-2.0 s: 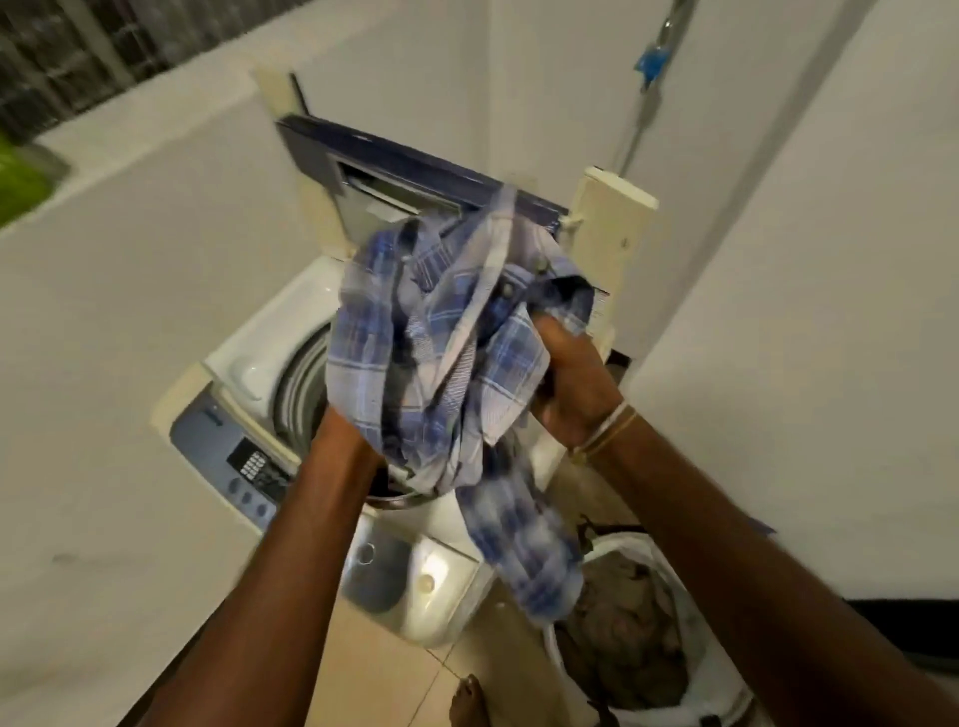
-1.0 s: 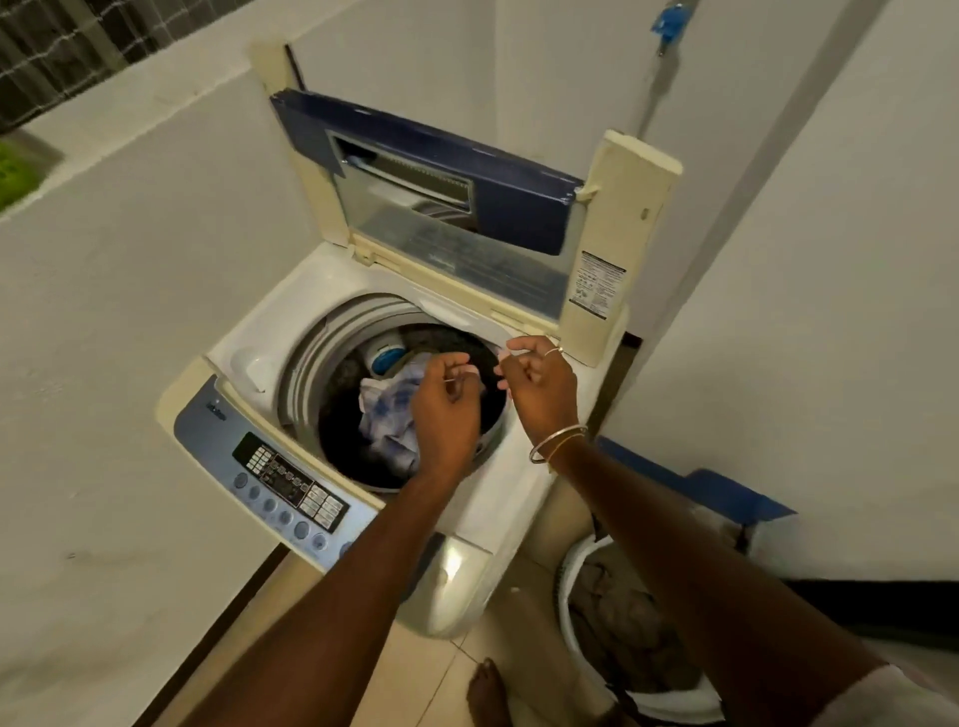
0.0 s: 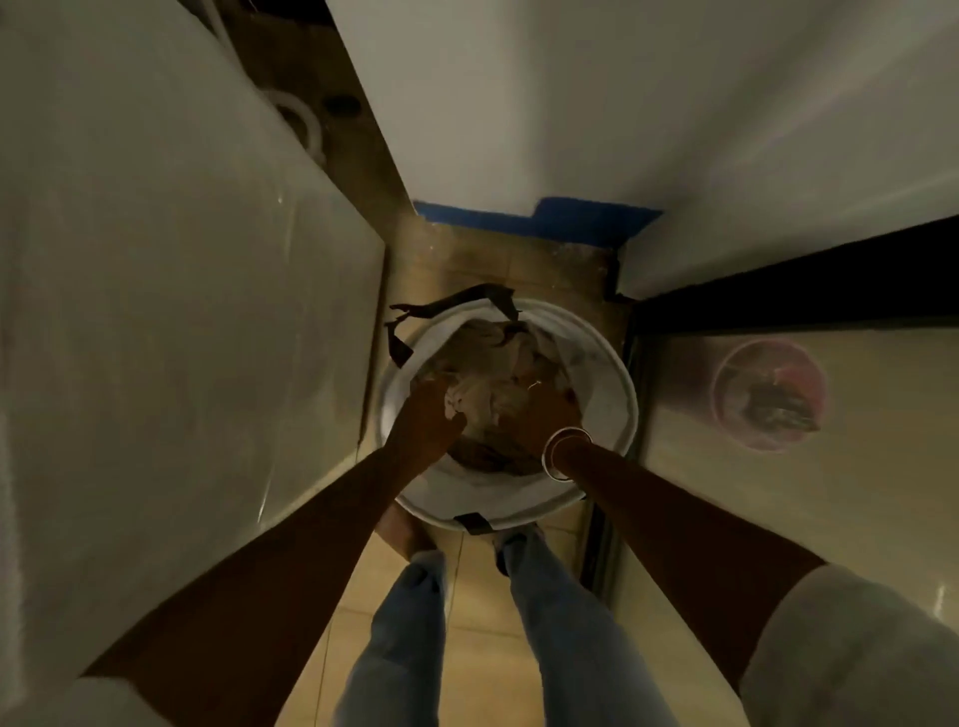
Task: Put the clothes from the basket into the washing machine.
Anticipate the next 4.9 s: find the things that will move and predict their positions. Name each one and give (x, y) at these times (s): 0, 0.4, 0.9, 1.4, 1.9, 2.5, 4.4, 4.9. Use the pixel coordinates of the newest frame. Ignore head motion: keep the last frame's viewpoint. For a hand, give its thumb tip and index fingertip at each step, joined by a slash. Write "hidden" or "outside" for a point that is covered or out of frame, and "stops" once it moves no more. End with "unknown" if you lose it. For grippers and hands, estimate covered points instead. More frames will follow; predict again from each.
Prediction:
tan sheet: (491, 390) (483, 386) (485, 385) (486, 392) (475, 437) hidden hidden hidden
left hand: (463, 416)/(453, 382) (467, 410)/(464, 350) (476, 430)/(450, 348) (486, 455)/(440, 358) (418, 431)/(404, 432) unknown
right hand: (490, 412)/(527, 382) (471, 418)/(496, 356) (492, 391)/(496, 376) (501, 447)/(504, 396) (490, 520)/(611, 387) (410, 485)/(558, 392) unknown

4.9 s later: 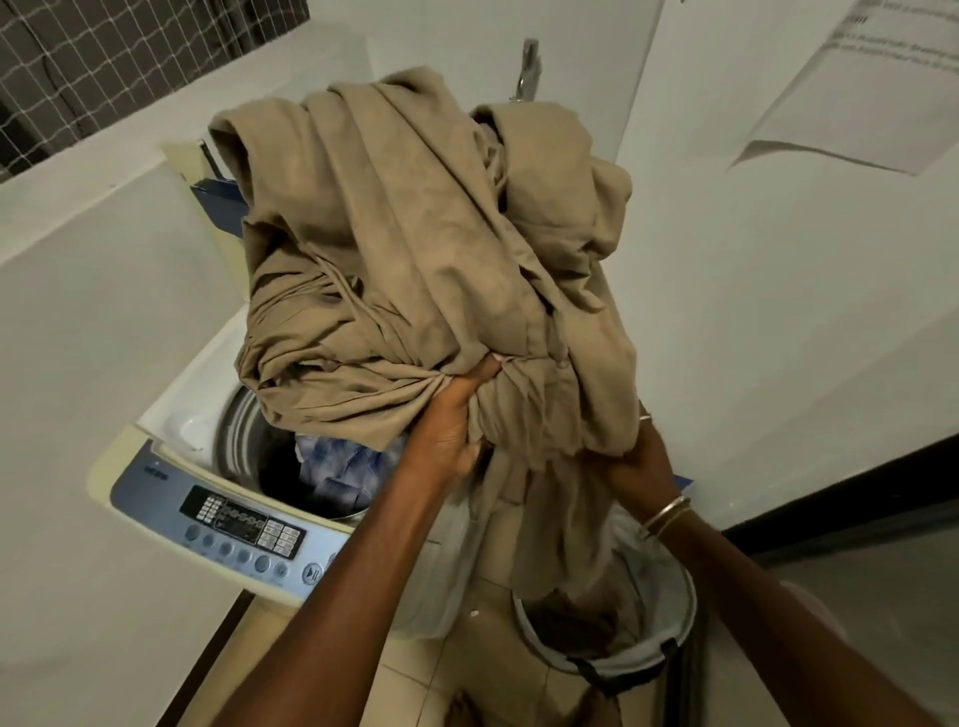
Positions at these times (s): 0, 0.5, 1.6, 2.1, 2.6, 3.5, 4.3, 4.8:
tan sheet: (442, 270) (391, 329) (411, 432) (401, 422) (404, 409) (349, 431) (334, 435) (346, 435)
left hand: (506, 359)/(511, 347) (351, 416)/(357, 426) (396, 482)/(407, 405) (424, 453)/(432, 447) (440, 467)/(414, 378) (309, 449)/(304, 406) (337, 492)/(343, 420) unknown
right hand: (580, 440)/(605, 410) (562, 282)/(555, 248) (488, 499)/(516, 441) (506, 475)/(512, 462) (446, 353)/(443, 326) (416, 448)/(421, 445) (346, 482)/(354, 407) (380, 451)/(376, 440)

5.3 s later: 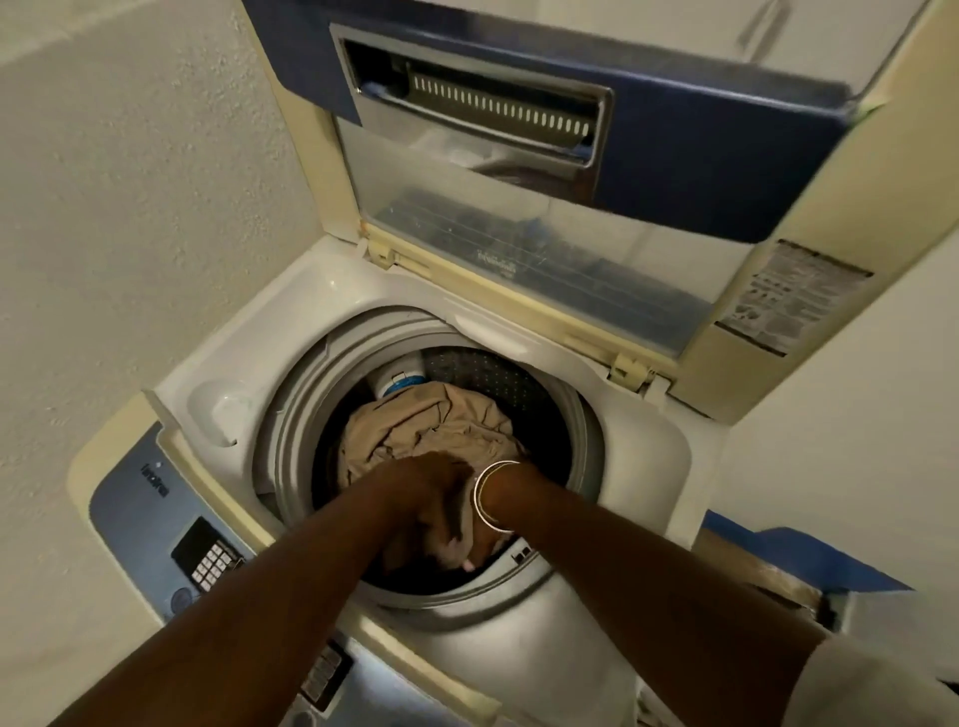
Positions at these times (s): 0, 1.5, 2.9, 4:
tan sheet: (432, 447) hidden hidden (448, 538)
cream patterned sheet: (695, 702) (695, 702) (744, 708) outside
left hand: (441, 538)/(463, 475) (767, 676)/(758, 661) (727, 693)/(716, 652) unknown
right hand: (476, 488)/(456, 463) (758, 707)/(772, 695) outside/(770, 721) unknown

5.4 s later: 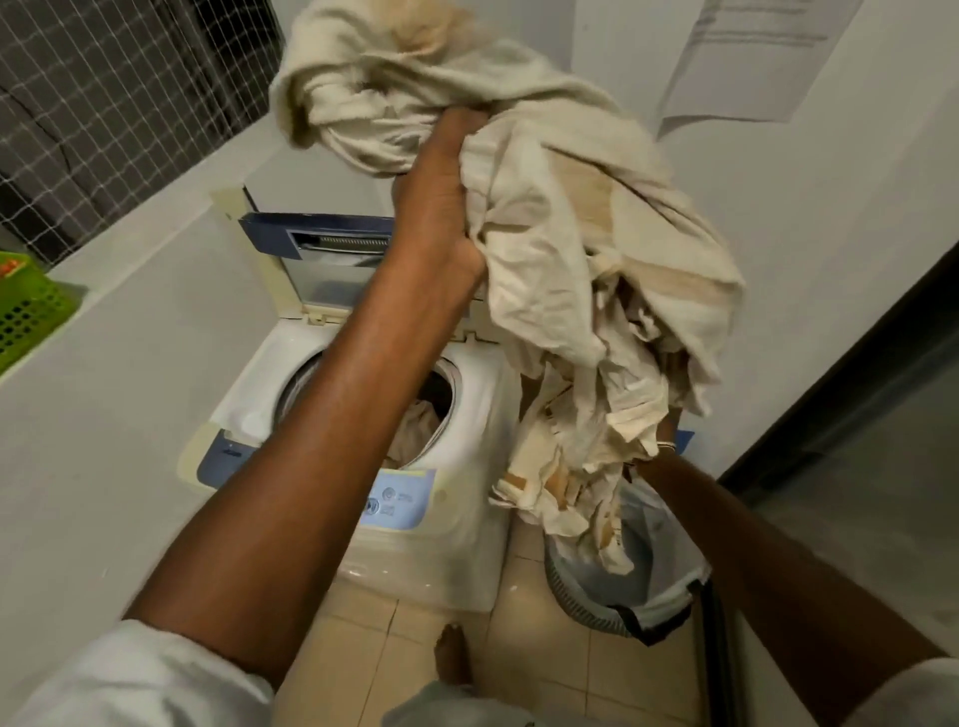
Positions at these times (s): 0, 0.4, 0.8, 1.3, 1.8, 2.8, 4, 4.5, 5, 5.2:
cream patterned sheet: hidden hidden (341, 320) (386, 387) (396, 389) (361, 334) hidden hidden (383, 412) (378, 412)

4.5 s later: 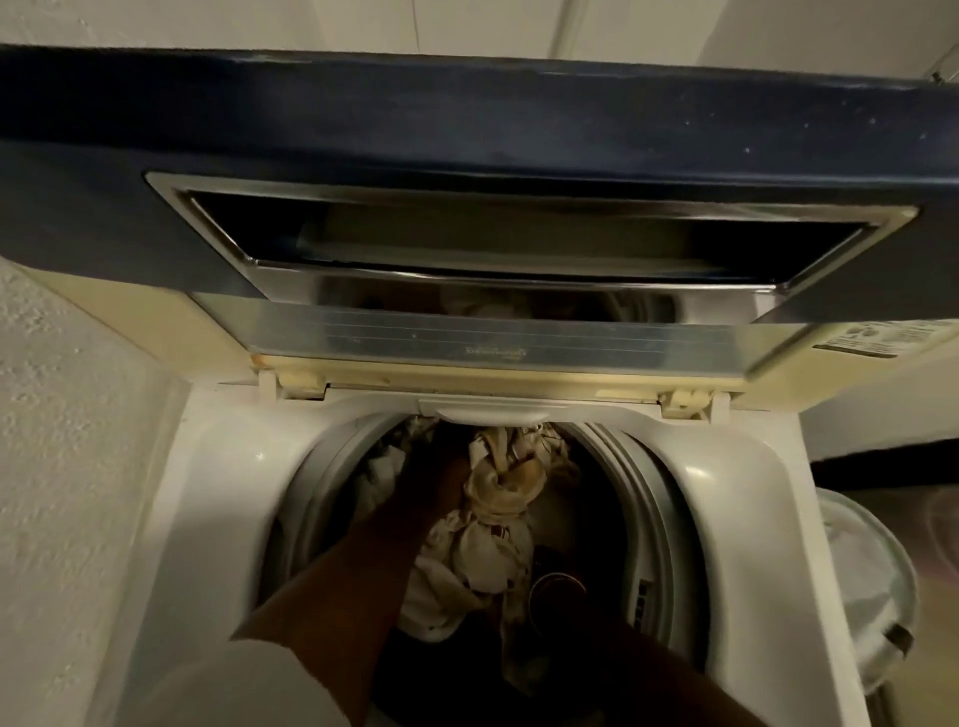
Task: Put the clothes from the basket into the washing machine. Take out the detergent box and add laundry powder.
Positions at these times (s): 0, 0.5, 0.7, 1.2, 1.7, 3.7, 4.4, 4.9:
cream patterned sheet: hidden (477, 529) (469, 533) (466, 517) (473, 538) (467, 596) stops
white detergent drawer: (491, 409) (491, 409) (491, 409) (491, 409) (491, 409) (489, 411) (487, 410) (491, 431)

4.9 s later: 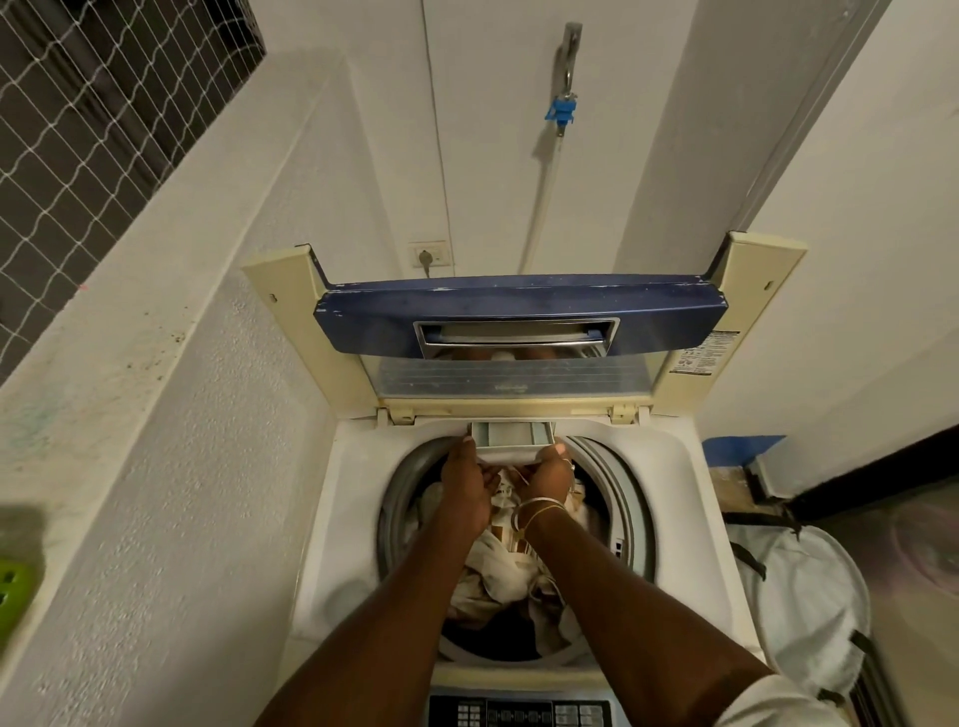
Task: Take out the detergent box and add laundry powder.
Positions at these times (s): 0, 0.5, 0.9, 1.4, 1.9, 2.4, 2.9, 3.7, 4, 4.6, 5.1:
white detergent drawer: (511, 442) (512, 445) (515, 450) (511, 447) (505, 463) (495, 450) (368, 415) (41, 416) (42, 418) (24, 429) (24, 429)
left hand: (474, 441)/(486, 447) (474, 449)/(484, 453) (481, 466)/(486, 457) (473, 458)/(488, 464) (468, 462)/(475, 472) (451, 473)/(458, 459) (279, 500)/(266, 458) (109, 469)/outside (98, 475)/outside (170, 502)/(144, 441) (299, 545)/(252, 477)
right hand: (544, 451)/(540, 446) (552, 451)/(538, 451) (546, 453)/(543, 462) (537, 449)/(542, 457) (531, 457)/(538, 471) (525, 467)/(521, 471) (404, 434)/(407, 417) (89, 341)/(110, 329) (73, 343)/(115, 326) (206, 419)/(217, 374) (313, 522)/(309, 441)

